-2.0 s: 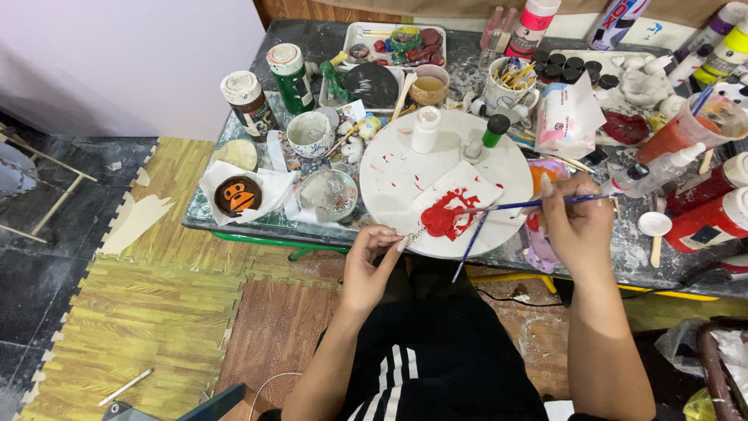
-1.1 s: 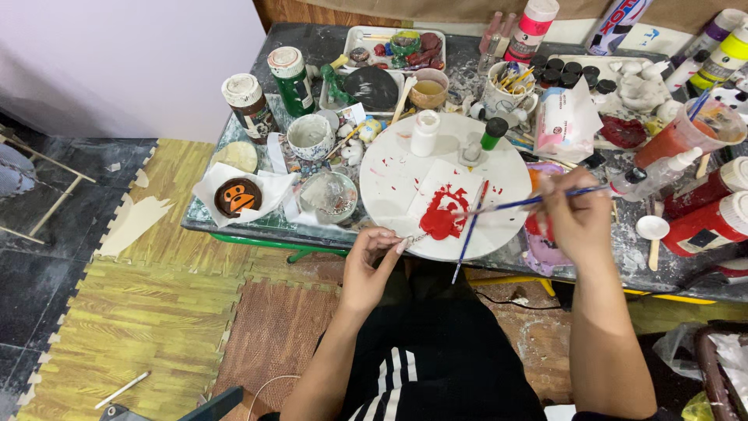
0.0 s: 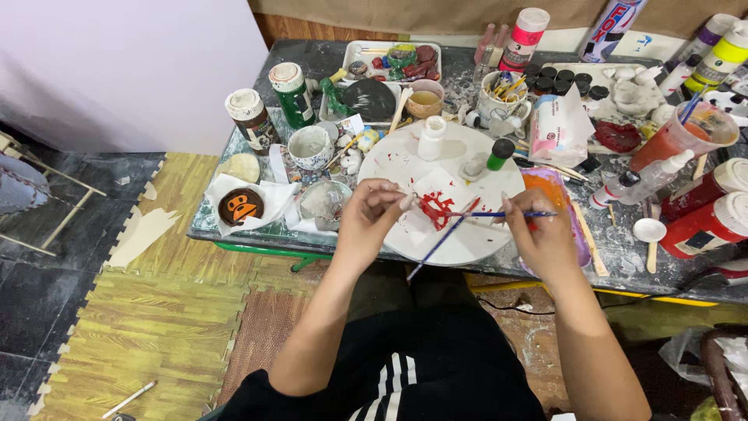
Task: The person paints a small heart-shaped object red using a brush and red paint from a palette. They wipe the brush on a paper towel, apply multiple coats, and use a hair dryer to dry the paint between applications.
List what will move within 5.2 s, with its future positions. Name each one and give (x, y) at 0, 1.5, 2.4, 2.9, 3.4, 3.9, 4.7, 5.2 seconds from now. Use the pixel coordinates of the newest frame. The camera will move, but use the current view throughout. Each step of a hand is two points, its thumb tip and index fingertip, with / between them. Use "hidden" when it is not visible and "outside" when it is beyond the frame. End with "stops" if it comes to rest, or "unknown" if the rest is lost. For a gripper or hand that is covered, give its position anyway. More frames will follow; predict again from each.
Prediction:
red heart keychain: (430, 210) (430, 194) (458, 160) (441, 156) (432, 156) (425, 169) (445, 187) (455, 187)
blue paintbrush: (500, 214) (468, 253) (442, 245) (506, 231) (483, 220) (492, 224) stops
red and silver hair dryer: (730, 272) (730, 272) (730, 272) (730, 272) (730, 272) outside outside (588, 194)
left hand: (405, 204)/(395, 189) (430, 173)/(420, 157) (458, 140)/(447, 122) (441, 132)/(430, 114) (428, 130)/(420, 107) (423, 142)/(419, 125) (447, 159)/(441, 139) (461, 160)/(454, 140)
right hand: (505, 204)/(514, 214) (471, 265)/(486, 265) (444, 267)/(453, 260) (518, 235)/(520, 236) (504, 245)/(508, 226) (723, 229)/outside (709, 266)/(705, 276) (548, 256)/(556, 251)

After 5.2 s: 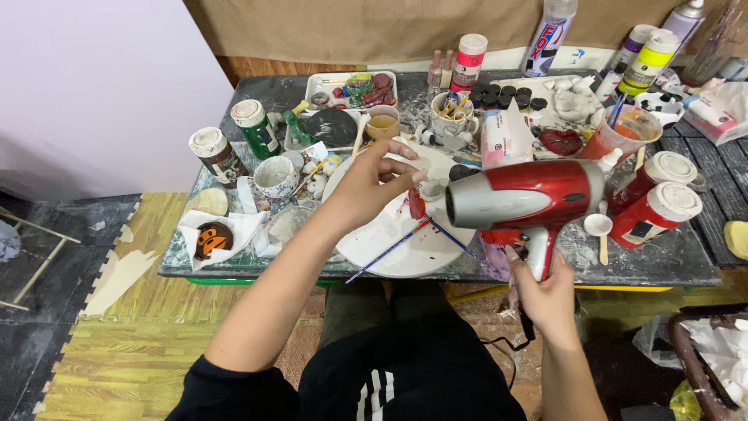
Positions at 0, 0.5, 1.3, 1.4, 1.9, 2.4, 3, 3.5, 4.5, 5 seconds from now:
red heart keychain: (416, 203) (422, 205) (404, 210) (406, 211) (418, 222) (408, 204) (393, 205) (388, 192) (380, 203) (380, 203)
red and silver hair dryer: (532, 199) (525, 200) (538, 204) (537, 204) (544, 205) (555, 203) (545, 202) (550, 199) (459, 155) (392, 141)
left hand: (418, 178)/(410, 160) (426, 181)/(420, 159) (425, 182)/(418, 158) (426, 181)/(418, 155) (428, 196)/(424, 172) (418, 185)/(414, 165) (405, 177)/(399, 158) (389, 170)/(379, 155) (349, 219)/(341, 201) (405, 245)/(405, 231)
right hand: (514, 260)/(520, 255) (513, 265)/(519, 259) (523, 255)/(526, 261) (520, 256)/(523, 258) (527, 259)/(532, 264) (536, 257)/(543, 262) (533, 254)/(541, 262) (542, 255)/(549, 255) (486, 215)/(508, 186) (448, 190)/(463, 140)

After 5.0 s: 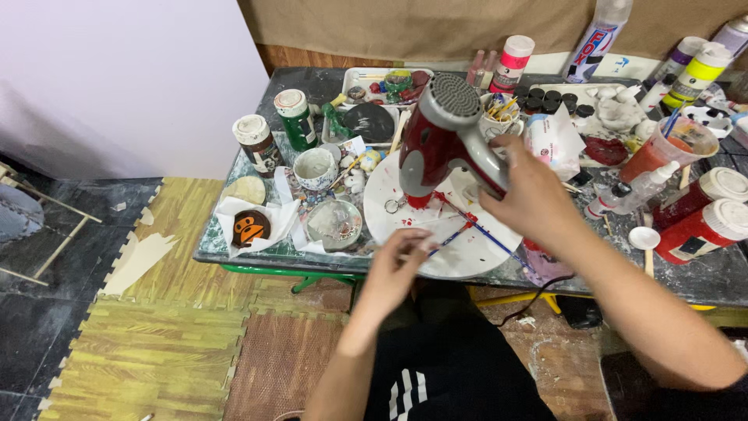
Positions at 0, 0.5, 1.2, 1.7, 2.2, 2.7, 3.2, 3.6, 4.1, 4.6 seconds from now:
blue paintbrush: (483, 230) (483, 230) (483, 230) (483, 230) (485, 231) (564, 226) (742, 156) (730, 157) (711, 159) (711, 159)
red and silver hair dryer: (442, 138) (451, 139) (448, 140) (392, 168) (378, 166) (370, 163) (375, 160) (409, 163) (545, 128) (576, 146)
left hand: (428, 245)/(428, 231) (498, 180)/(495, 192) (498, 178)/(486, 195) (403, 217)/(412, 216) (381, 223)/(397, 220) (381, 225)/(391, 239) (382, 219)/(398, 229) (450, 221)/(417, 194) (405, 225)/(399, 199) (423, 265)/(398, 235)
right hand: (479, 192)/(498, 141) (508, 198)/(515, 161) (491, 209)/(508, 167) (543, 237)/(549, 233) (510, 255)/(507, 261) (573, 249)/(570, 254) outside (548, 240)/(549, 195) (551, 213)/(549, 208) (571, 234)/(565, 217)

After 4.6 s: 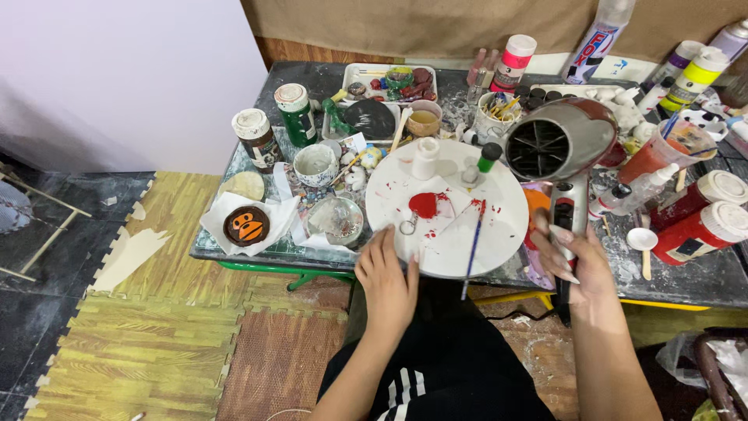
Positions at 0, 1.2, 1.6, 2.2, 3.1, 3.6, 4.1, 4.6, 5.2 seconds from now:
red and silver hair dryer: (566, 143) (458, 162) (458, 165) (456, 166) (446, 170) (456, 170) (508, 172) (480, 180) (461, 180)
left hand: (414, 259)/(390, 229) (393, 246)/(388, 223) (395, 249)/(390, 226) (393, 250)/(389, 227) (387, 247)/(383, 227) (377, 236)/(372, 209) (388, 250)/(375, 222) (400, 260)/(378, 233) (398, 254)/(373, 226)
right hand: (560, 230)/(554, 213) (506, 207)/(520, 166) (509, 209)/(519, 166) (507, 209)/(516, 166) (498, 209)/(505, 168) (506, 211)/(518, 172) (542, 219)/(563, 185) (524, 221)/(541, 183) (516, 223)/(523, 179)

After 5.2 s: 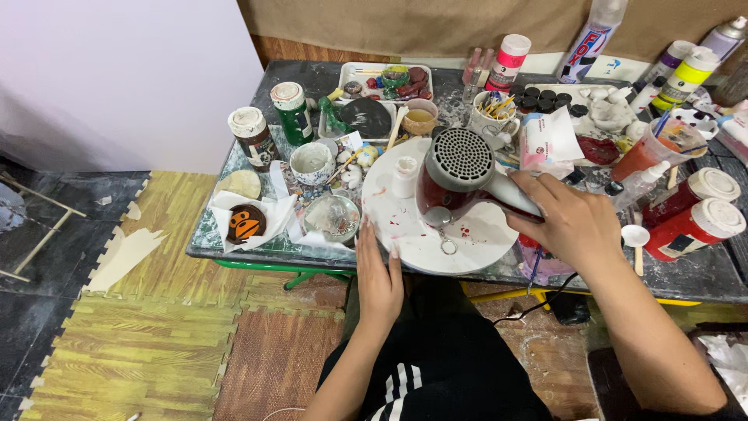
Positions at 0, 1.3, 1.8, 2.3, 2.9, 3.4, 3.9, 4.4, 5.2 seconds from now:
red heart keychain: (426, 216) (426, 216) (426, 216) (419, 215) (414, 219) (420, 221) (423, 221) (431, 220) (429, 196)
red and silver hair dryer: (456, 177) (446, 171) (596, 146) outside outside (737, 257) (735, 288) stops
left hand: (394, 250)/(369, 223) (401, 217)/(395, 181) (414, 264)/(413, 239) (409, 259)/(410, 242) (398, 258)/(397, 238) (413, 258)/(412, 241) (417, 255)/(413, 240) (423, 217)/(415, 211) (428, 170)/(420, 164)
right hand: (511, 220)/(517, 175) (483, 217)/(491, 172) (583, 214)/(596, 198) outside/(738, 247) (714, 252)/outside (710, 253)/(718, 249) (473, 244)/(471, 226) (437, 272)/(429, 248) (432, 271)/(426, 252)

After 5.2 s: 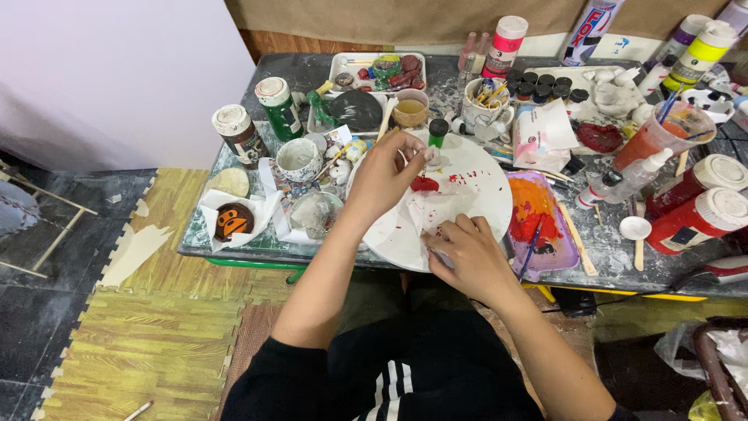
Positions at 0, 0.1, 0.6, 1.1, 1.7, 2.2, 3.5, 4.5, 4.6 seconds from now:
red heart keychain: (424, 184) (427, 178) (426, 159) (422, 152) (467, 183) (485, 186) (426, 216) stops
thin blue paintbrush: (531, 249) (531, 249) (531, 249) (531, 249) (531, 249) (531, 249) (562, 261) (493, 251) (491, 259)
left hand: (426, 157)/(417, 151) (428, 149)/(418, 143) (434, 117)/(425, 114) (434, 107)/(422, 105) (477, 153)/(471, 143) (472, 155)/(476, 133) (425, 199)/(434, 189) (435, 196)/(439, 187) (434, 196)/(439, 186)
right hand: (432, 260)/(426, 241) (432, 259)/(426, 240) (432, 258)/(423, 238) (450, 252)/(441, 231) (492, 169)/(490, 154) (512, 168)/(513, 161) (546, 257)/(549, 256) (500, 251)/(496, 249) (495, 255)/(492, 253)

